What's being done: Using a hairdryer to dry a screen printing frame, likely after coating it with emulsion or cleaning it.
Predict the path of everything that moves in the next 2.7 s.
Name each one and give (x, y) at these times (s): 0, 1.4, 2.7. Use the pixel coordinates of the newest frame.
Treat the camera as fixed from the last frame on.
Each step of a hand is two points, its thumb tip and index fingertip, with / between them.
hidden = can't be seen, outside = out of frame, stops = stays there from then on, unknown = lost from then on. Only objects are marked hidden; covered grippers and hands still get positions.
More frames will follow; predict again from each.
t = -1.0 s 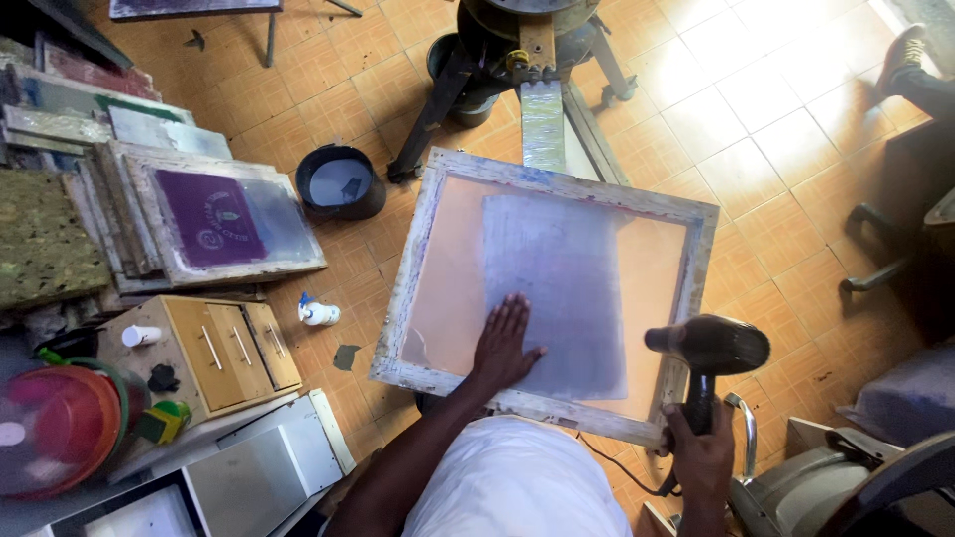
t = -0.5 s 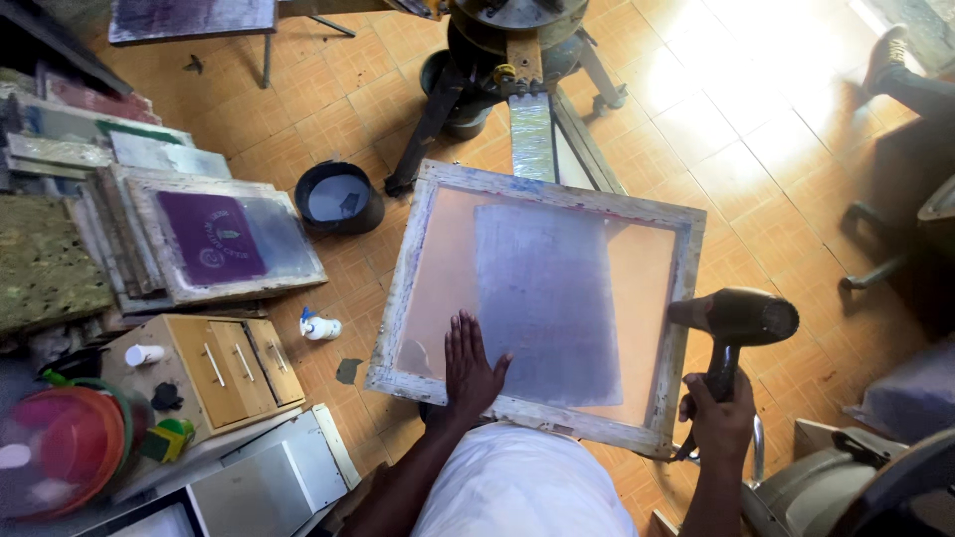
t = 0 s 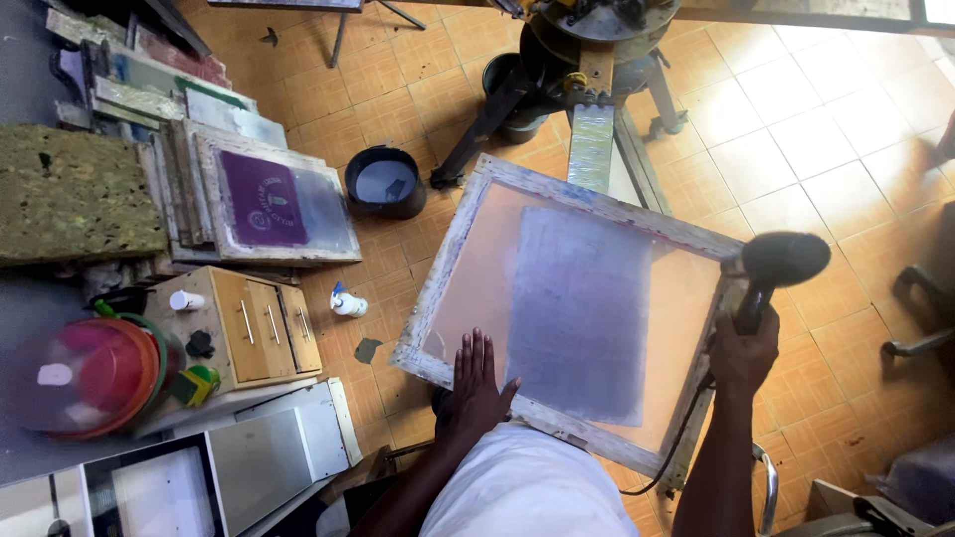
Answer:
black hairdryer: (776, 265) (636, 234) (760, 370)
left hand: (520, 377)/(488, 335) (510, 388)/(494, 345) (594, 378)/(595, 333)
right hand: (723, 316)/(741, 309) (618, 298)/(632, 285) (703, 415)/(718, 416)

